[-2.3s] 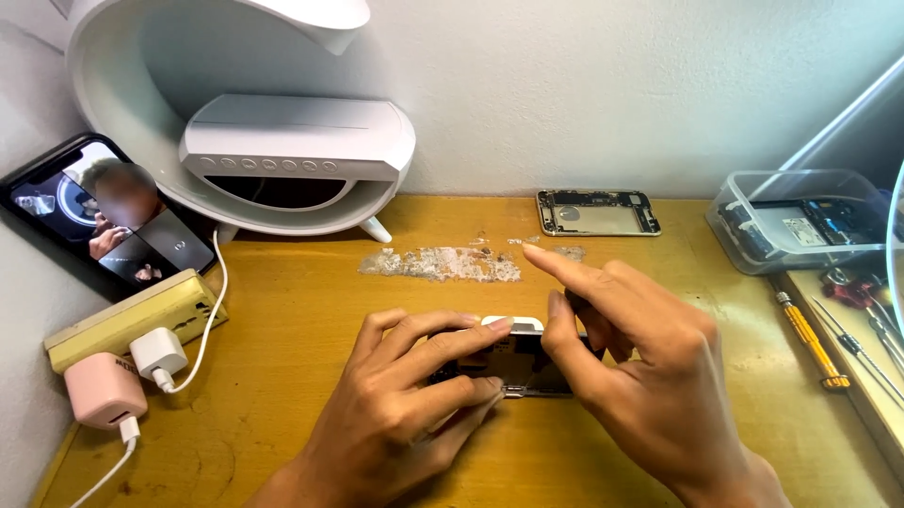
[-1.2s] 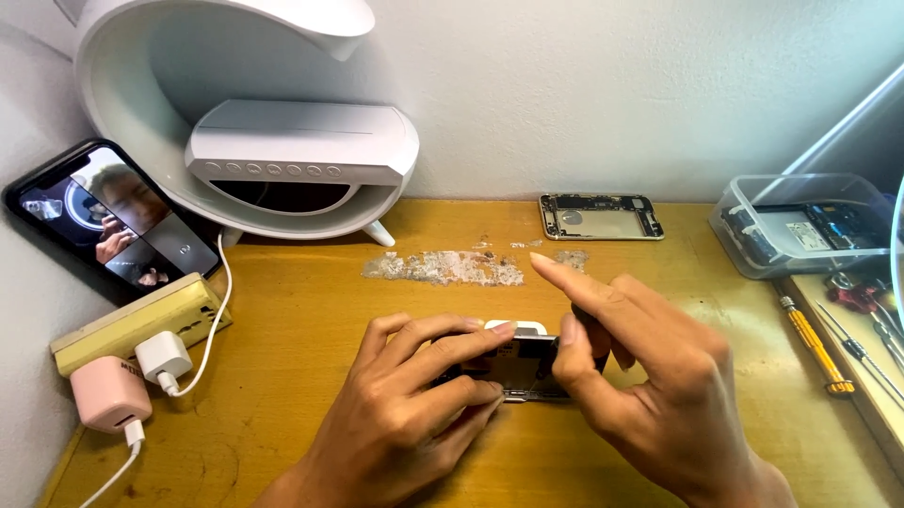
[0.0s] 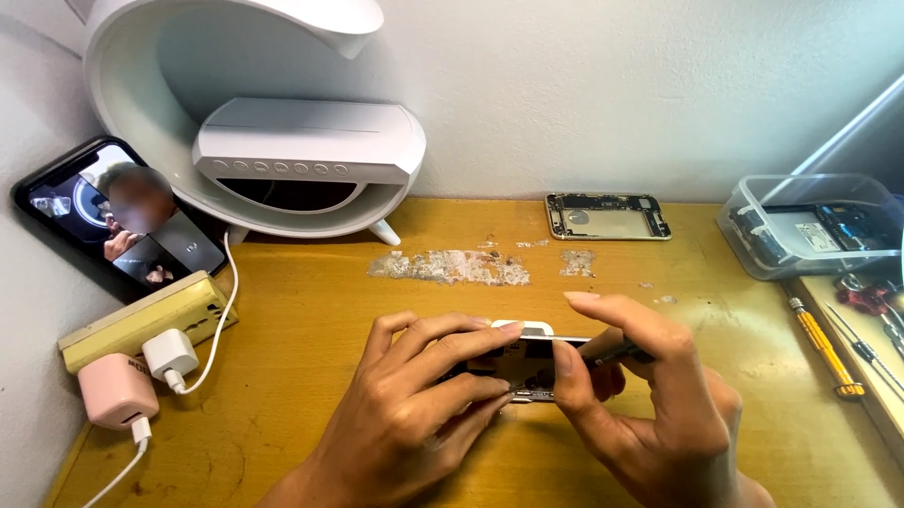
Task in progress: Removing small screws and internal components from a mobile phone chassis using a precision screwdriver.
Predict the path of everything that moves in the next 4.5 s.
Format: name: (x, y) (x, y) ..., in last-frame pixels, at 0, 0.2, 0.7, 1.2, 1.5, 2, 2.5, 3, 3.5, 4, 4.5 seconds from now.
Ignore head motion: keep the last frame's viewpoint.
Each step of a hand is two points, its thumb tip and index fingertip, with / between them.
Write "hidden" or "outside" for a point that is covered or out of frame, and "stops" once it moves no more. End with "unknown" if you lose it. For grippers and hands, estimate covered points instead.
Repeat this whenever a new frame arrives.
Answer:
black precision screwdriver: (596, 353) (610, 348) (573, 350) (569, 345) (560, 333) (559, 324) (564, 330) (581, 337) (580, 341) (579, 340) (598, 343)
right hand: (564, 347)/(589, 301) (585, 329)/(607, 287) (553, 339)/(566, 289) (546, 337)/(551, 282) (530, 306)/(521, 253) (550, 322)/(517, 248) (546, 308)/(526, 257) (560, 326)/(570, 275) (558, 332)/(565, 285) (554, 332)/(558, 285) (576, 327)/(588, 285)

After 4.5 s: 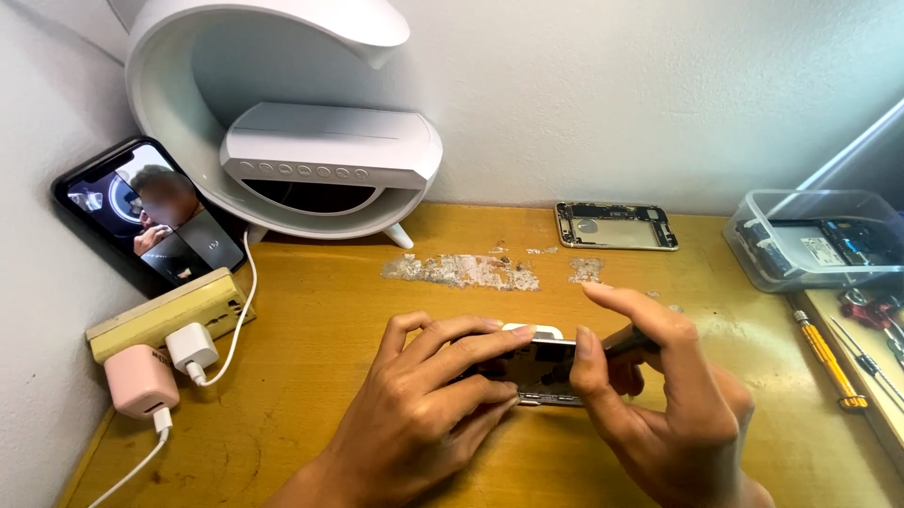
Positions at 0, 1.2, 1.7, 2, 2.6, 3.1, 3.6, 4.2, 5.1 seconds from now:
black precision screwdriver: (609, 347) (736, 317) (775, 284) (778, 279) (774, 283) (783, 280) (776, 281) stops
left hand: (517, 392)/(505, 396) (514, 388)/(518, 394) (620, 305)/(617, 300) (614, 312)/(609, 306) (616, 314)/(611, 308) (643, 306)/(615, 307) (661, 331)/(606, 296) (636, 323)/(602, 303) (606, 298)/(593, 291)
right hand: (588, 331)/(600, 290) (752, 271)/(782, 238) (800, 248)/(819, 223) (797, 242)/(820, 218) (796, 244)/(816, 220) (807, 240)/(825, 218) (797, 241)/(814, 219) (792, 242)/(807, 219) (792, 242)/(805, 220)

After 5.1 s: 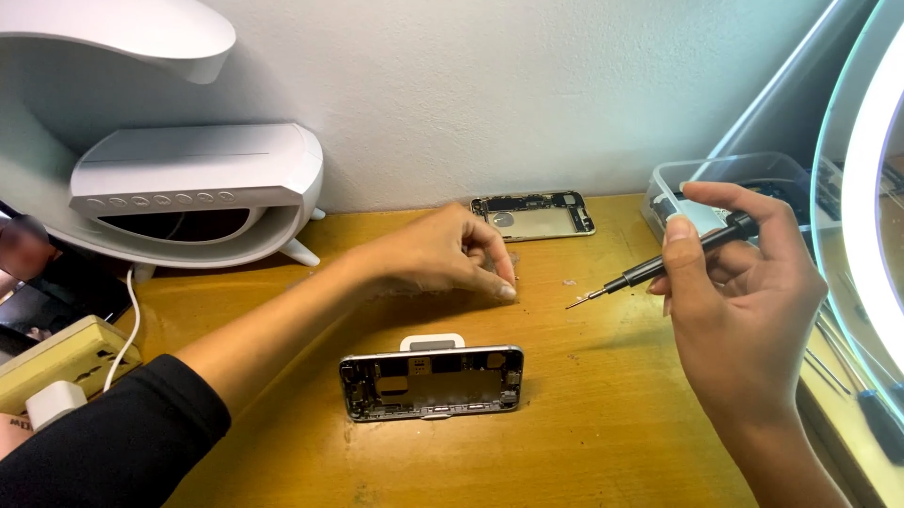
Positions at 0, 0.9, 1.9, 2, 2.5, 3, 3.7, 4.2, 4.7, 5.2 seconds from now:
black precision screwdriver: (661, 265) (661, 266) (662, 266) (662, 267) (659, 267) (657, 269) (524, 374) (534, 376) (572, 338) (574, 332)
left hand: (516, 296)/(505, 290) (513, 306)/(507, 301) (516, 311)/(507, 303) (516, 313)/(509, 304) (527, 313)/(519, 301) (522, 310)/(511, 300) (377, 343)/(377, 343) (373, 396)/(347, 385) outside/(437, 490) (472, 456)/(443, 451)
right hand: (673, 221)/(686, 197) (671, 222)/(685, 195) (671, 221)/(684, 197) (671, 222)/(684, 198) (669, 222)/(685, 198) (669, 225)/(682, 200) (499, 354)/(497, 329) (505, 351)/(525, 317) (573, 300)/(598, 267) (573, 298)/(596, 264)

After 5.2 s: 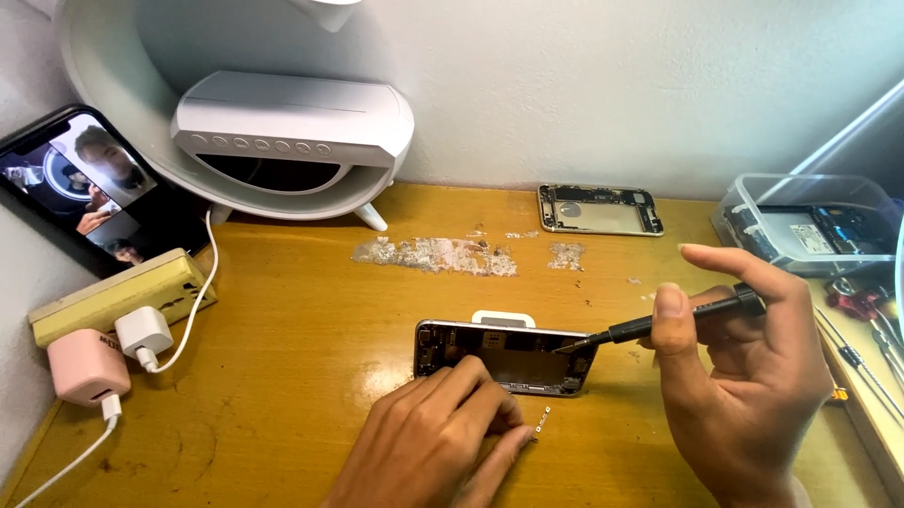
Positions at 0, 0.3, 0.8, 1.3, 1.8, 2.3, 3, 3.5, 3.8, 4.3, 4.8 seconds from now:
black precision screwdriver: (658, 323) (662, 322) (661, 322) (657, 323) (625, 343) (535, 305) (510, 345) (506, 340) (512, 338) (505, 333) (501, 330)
small silver metal bracket: (542, 421) (542, 421) (547, 412) (546, 417) (386, 417) hidden hidden hidden hidden hidden hidden
left hand: (527, 431)/(499, 422) (522, 448)/(494, 440) (537, 420)/(513, 424) (544, 423)/(519, 420) (387, 428)/(360, 431) (432, 329)/(417, 292) (444, 354)/(452, 300) (446, 351)/(457, 323) stops
right hand: (663, 289)/(692, 257) (666, 288)/(698, 255) (663, 291)/(694, 251) (659, 294)/(688, 256) (607, 320)/(630, 275) (545, 258)/(561, 214) (508, 323)/(549, 293) (503, 322)/(539, 286) (515, 314)/(546, 280) (493, 298)/(520, 264) (498, 296)/(508, 252)

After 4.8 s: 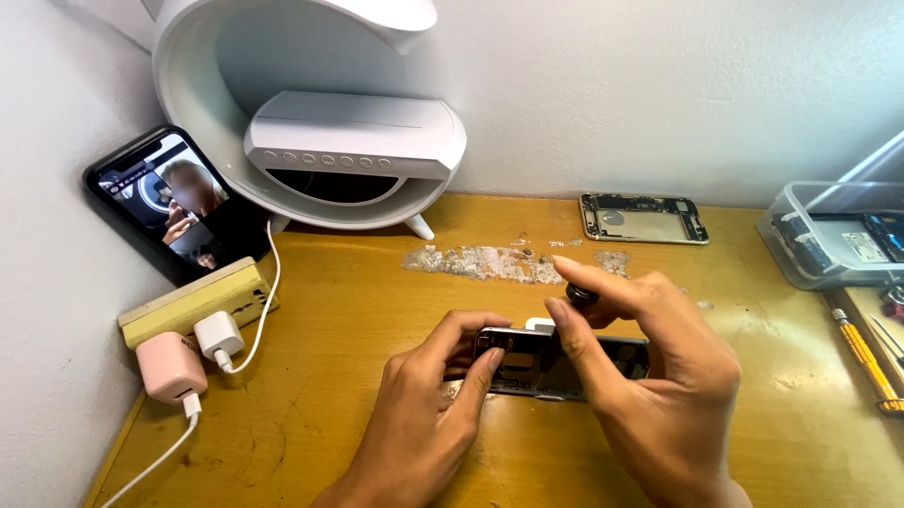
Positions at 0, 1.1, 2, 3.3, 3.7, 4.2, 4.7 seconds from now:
left hand: (500, 357)/(510, 330) (491, 372)/(501, 341) (490, 404)/(515, 396) (499, 408)/(516, 392) (517, 409)/(520, 390) (498, 415)/(519, 393) (526, 404)/(514, 390)
right hand: (555, 304)/(566, 261) (565, 305)/(579, 257) (573, 305)/(583, 260) (570, 304)/(585, 261) (571, 306)/(586, 260) (573, 302)/(589, 258) (580, 306)/(603, 257)

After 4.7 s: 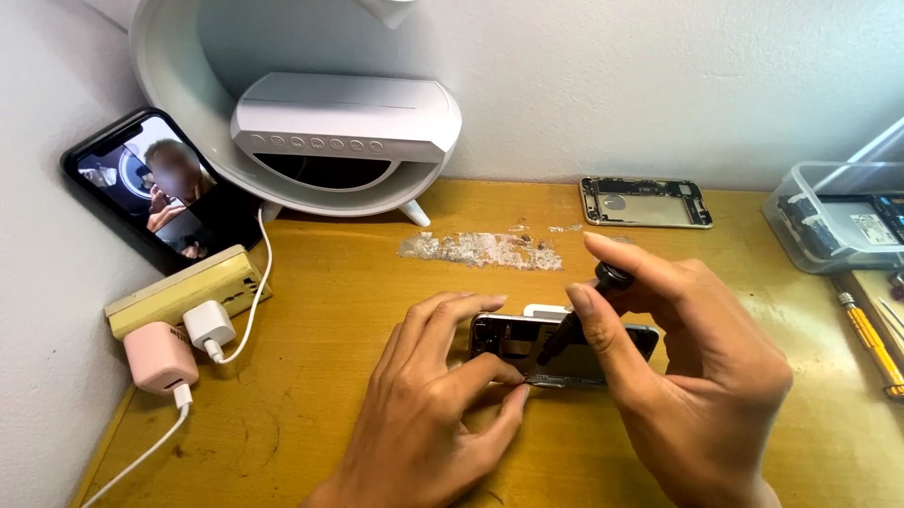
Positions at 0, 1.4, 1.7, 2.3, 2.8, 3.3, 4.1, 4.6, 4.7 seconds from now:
black precision screwdriver: (573, 323) (548, 327) (536, 317) (514, 316) (519, 307) (517, 318) (567, 309) (545, 316) (548, 315)
left hand: (524, 392)/(511, 378) (487, 349)/(459, 314) (492, 339)/(482, 317) (489, 338)/(484, 324) (492, 339)/(487, 323) (492, 337)/(487, 325) (496, 366)/(499, 336) (475, 364)/(491, 348) (476, 362)/(491, 347)
right hand: (579, 291)/(603, 239) (548, 308)/(570, 266) (523, 294)/(541, 251) (507, 299)/(508, 254) (521, 300)/(515, 242) (503, 307)/(520, 255) (575, 278)/(610, 224) (541, 300)/(560, 252) (545, 299)/(566, 253)

